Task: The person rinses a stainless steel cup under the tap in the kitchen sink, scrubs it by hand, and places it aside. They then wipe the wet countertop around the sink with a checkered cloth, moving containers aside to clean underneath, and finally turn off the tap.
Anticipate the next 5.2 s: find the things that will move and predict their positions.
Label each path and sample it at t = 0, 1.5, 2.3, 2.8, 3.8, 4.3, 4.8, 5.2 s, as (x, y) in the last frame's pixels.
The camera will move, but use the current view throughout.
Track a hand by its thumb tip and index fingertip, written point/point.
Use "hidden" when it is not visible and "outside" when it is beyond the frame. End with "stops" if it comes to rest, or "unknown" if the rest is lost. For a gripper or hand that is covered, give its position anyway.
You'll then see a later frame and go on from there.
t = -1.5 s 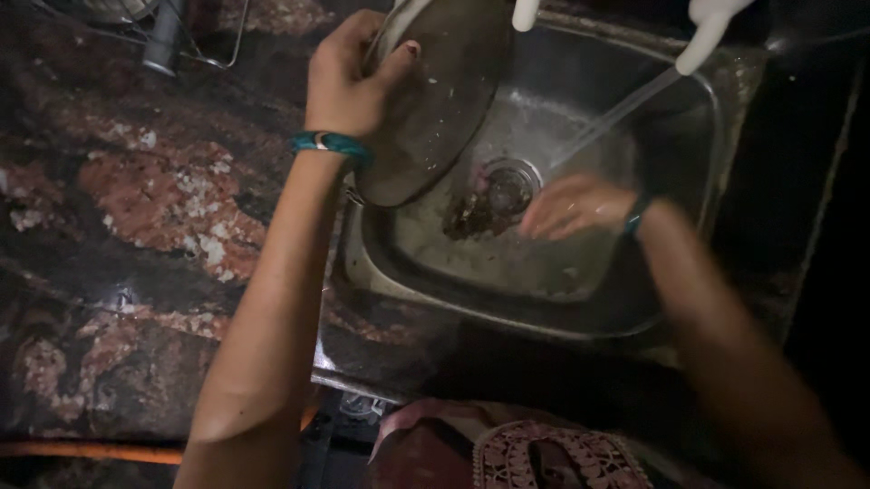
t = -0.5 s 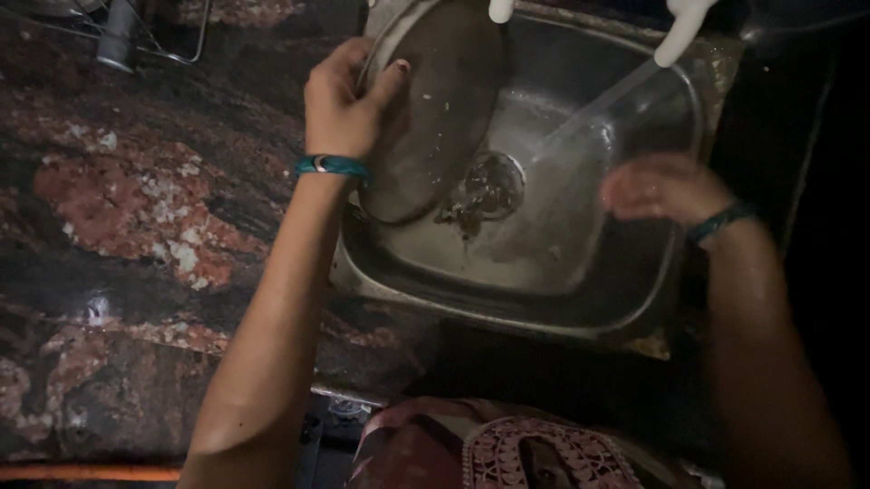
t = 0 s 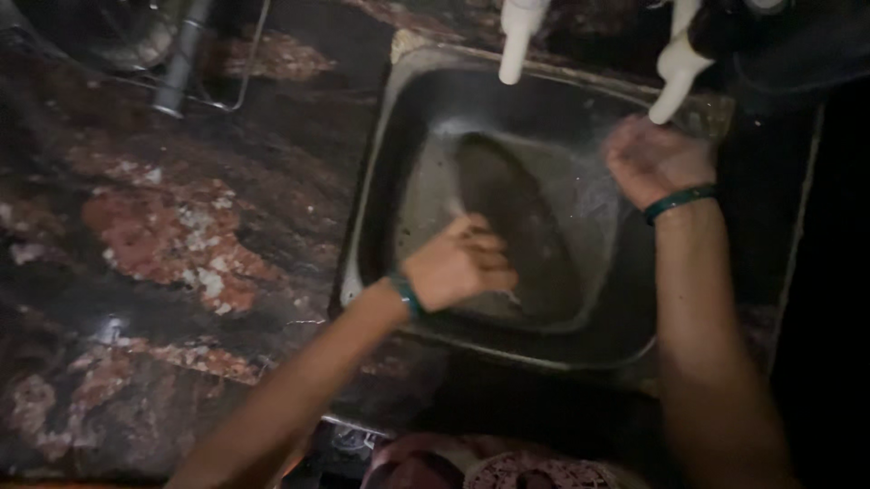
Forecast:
round metal sieve: (517, 228) (517, 224) (517, 224) (514, 222) (512, 157) (327, 121) (327, 136) (335, 131)
black tap knob: (720, 24) (720, 24) (720, 24) (720, 24) (720, 24) (726, 5) (761, 17) (761, 17)
left hand: (489, 280)/(506, 278) (451, 99)/(429, 53) (563, 360)/(584, 354) (466, 267)/(465, 265) (524, 134)/(512, 114) (238, 124)/(245, 133) (221, 178)/(238, 185) (234, 173)/(253, 184)
right hand: (662, 125)/(646, 120) (602, 138)/(595, 137) (608, 293)/(595, 313) (594, 159)/(581, 157) (682, 91)/(685, 66) (726, 14)/(719, 21) (498, 232)/(495, 226) (500, 220)/(492, 210)

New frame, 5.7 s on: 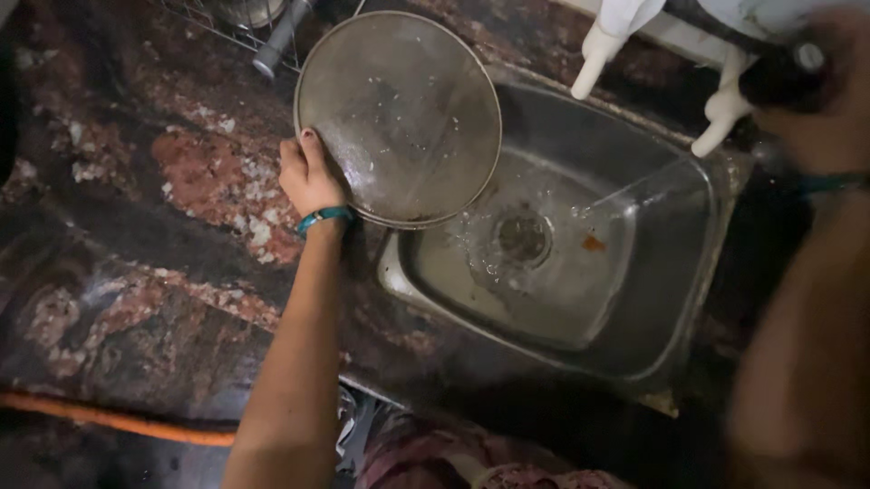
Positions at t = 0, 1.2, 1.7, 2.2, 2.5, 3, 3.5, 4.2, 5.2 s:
round metal sieve: (398, 120) (426, 133) (428, 133) (438, 124) (437, 125) (435, 126) (438, 126) (432, 129) (431, 129)
left hand: (305, 133)/(312, 147) (333, 131)/(334, 150) (338, 132)/(337, 149) (347, 120)/(346, 136) (346, 121)/(343, 139) (346, 122)/(344, 138) stops
right hand: (726, 127)/(741, 96) (507, 246)/(504, 243) (516, 249)/(514, 244) (515, 248)/(512, 240) (532, 237)/(535, 222) (523, 271)/(498, 259) (506, 242)/(510, 234) (591, 217)/(602, 221) (600, 217)/(610, 213)

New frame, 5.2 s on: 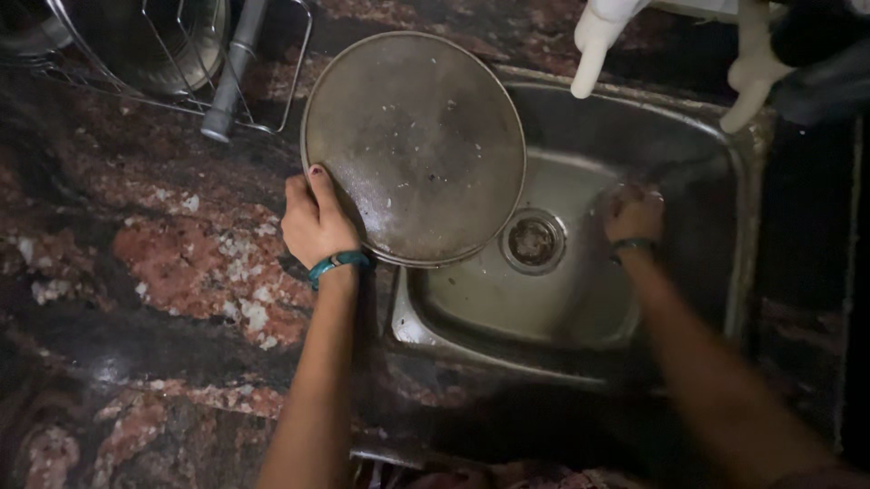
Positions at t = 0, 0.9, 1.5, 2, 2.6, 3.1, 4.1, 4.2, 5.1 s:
round metal sieve: (413, 148) (411, 147) (413, 146) (414, 147) (376, 170) (398, 170) (501, 191) (491, 185) (566, 259)
small steel drain strainer cup: (531, 240) (531, 240) (529, 241) (532, 237) (554, 119) outside stops
black tap knob: (813, 33) (813, 33) (813, 33) (813, 33) (813, 33) (813, 33) (782, 33) (795, 25) (760, 34)
left hand: (314, 168)/(316, 182) (310, 172)/(312, 184) (314, 169)/(319, 185) (318, 166)/(323, 181) (283, 206)/(298, 214) (325, 201)/(326, 201) (478, 193)/(456, 184) (472, 188)/(450, 181) (535, 313)/(554, 296)
right hand: (607, 195)/(616, 187) (517, 266)/(519, 258) (541, 251)/(539, 249) (540, 268)/(530, 244) (545, 157)/(544, 147) (618, 109)/(623, 83) (791, 44)/(792, 53) (825, 35)/(843, 26) (637, 143)/(616, 141)

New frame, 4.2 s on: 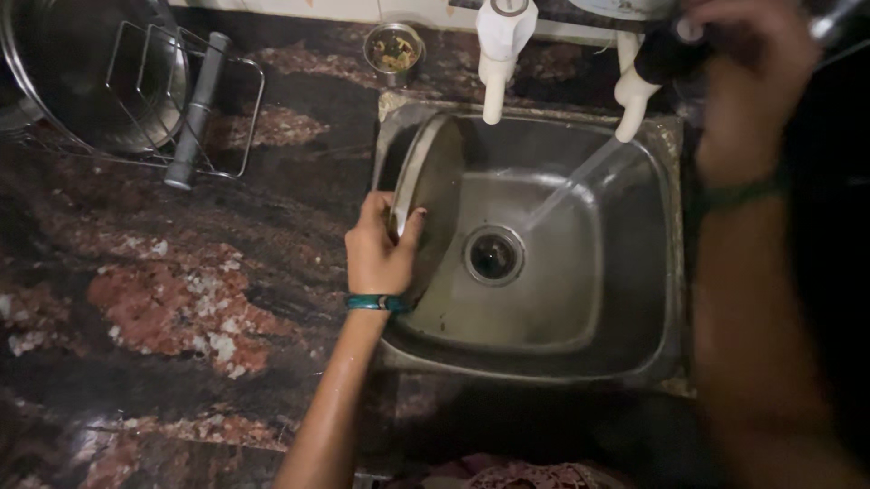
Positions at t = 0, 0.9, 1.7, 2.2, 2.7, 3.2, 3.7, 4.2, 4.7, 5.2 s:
round metal sieve: (428, 206) (524, 269) (519, 263) stops
blue checkered cloth: hidden hidden outside outside outside outside outside (530, 360) (288, 432) (250, 332)
black tap knob: (673, 49) (657, 57) (643, 66) (652, 51) (650, 48) (674, 39) (674, 39) (674, 39) hidden hidden
left hand: (419, 212)/(398, 207) (505, 325)/(520, 306) (564, 186)/(567, 185) (559, 185)/(550, 175) (599, 182)/(588, 174) (566, 207)/(554, 196) (536, 252)/(533, 239) (408, 430)/(382, 382) outside outside
right hand: (695, 56)/(702, 48) (571, 158)/(554, 158) (628, 70)/(618, 62) (612, 73)/(651, 33) (601, 65)/(664, 67) outside outside (670, 253)/(671, 247) (261, 305)/(214, 273) (128, 349)/(77, 338)

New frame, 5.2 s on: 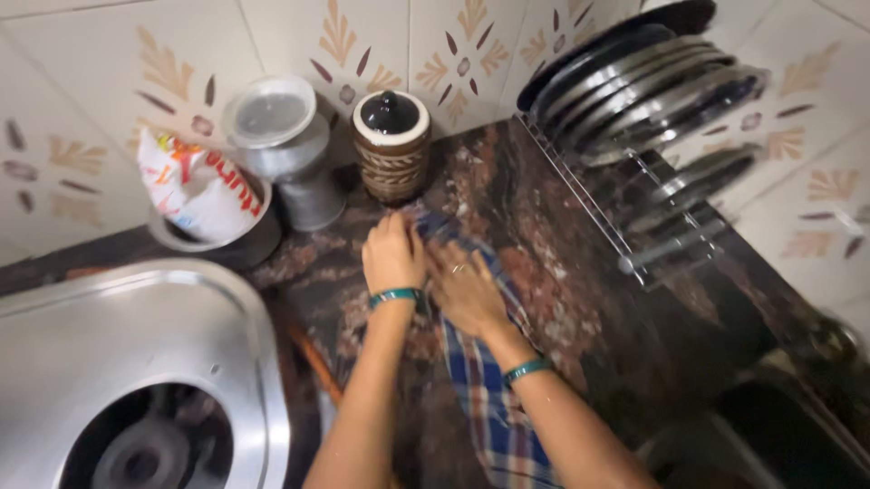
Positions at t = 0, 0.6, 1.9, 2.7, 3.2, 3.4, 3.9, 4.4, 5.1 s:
small steel drain strainer cup: (832, 340) (832, 340) (832, 340) (832, 340) (767, 276) (735, 287) (737, 275) stops
blue checkered cloth: (489, 360) (480, 260) (531, 401) (585, 345) (618, 383) (677, 392) (678, 369) (554, 448) outside
left hand: (414, 231)/(407, 221) (416, 248)/(404, 230) (466, 335)/(468, 321) (796, 391)/(827, 341) (753, 299)/(790, 262) (722, 306)/(757, 274) (703, 305)/(726, 269) (609, 364)/(621, 340) outside
right hand: (438, 289)/(429, 256) (496, 157)/(521, 137) (580, 353)/(623, 333) (659, 288)/(687, 272) (712, 318)/(750, 307) (778, 372)/(820, 358) (648, 347)/(669, 320) (495, 467)/(509, 420) outside

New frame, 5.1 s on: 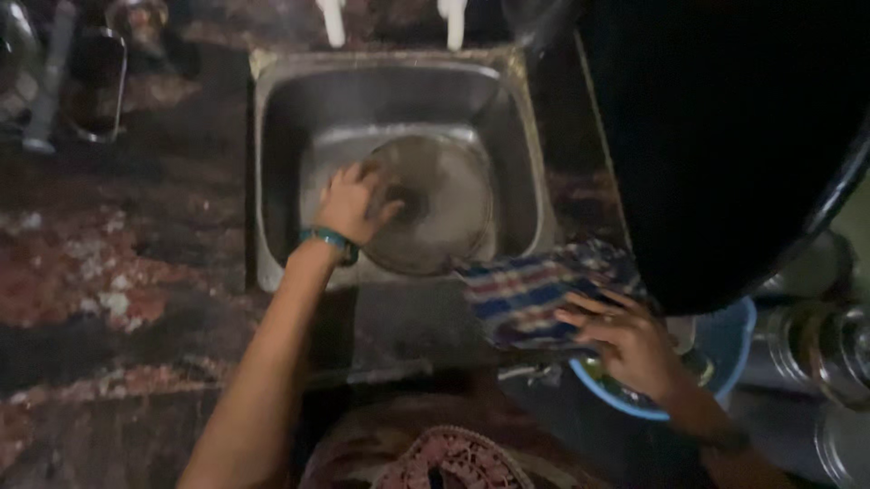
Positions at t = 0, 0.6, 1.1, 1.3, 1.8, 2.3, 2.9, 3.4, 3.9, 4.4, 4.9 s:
blue checkered cloth: (551, 296) (572, 179) (589, 138) (569, 146) (571, 142) (574, 174) (563, 45) (577, 169) (588, 202) (541, 264) (452, 181)
steel milk can with lid: (541, 20) (541, 20) (541, 20) outside outside outside (505, 50) outside outside outside outside
left hand: (398, 205)/(392, 176) (385, 145)/(379, 116) (584, 15)/outside outside outside (614, 36)/outside (543, 113)/outside outside outside (530, 191)/(529, 176) (404, 171)/(476, 181)
right hand: (596, 339)/(572, 339) (528, 175)/(576, 134) (516, 127)/(548, 81) (525, 148)/(568, 110) (521, 127)/(567, 95) (548, 163)/(568, 142) (502, 21)/(540, 2) (549, 191)/(546, 156) (521, 215)/(559, 160) (542, 266)/(553, 245) (455, 123)/(460, 99)

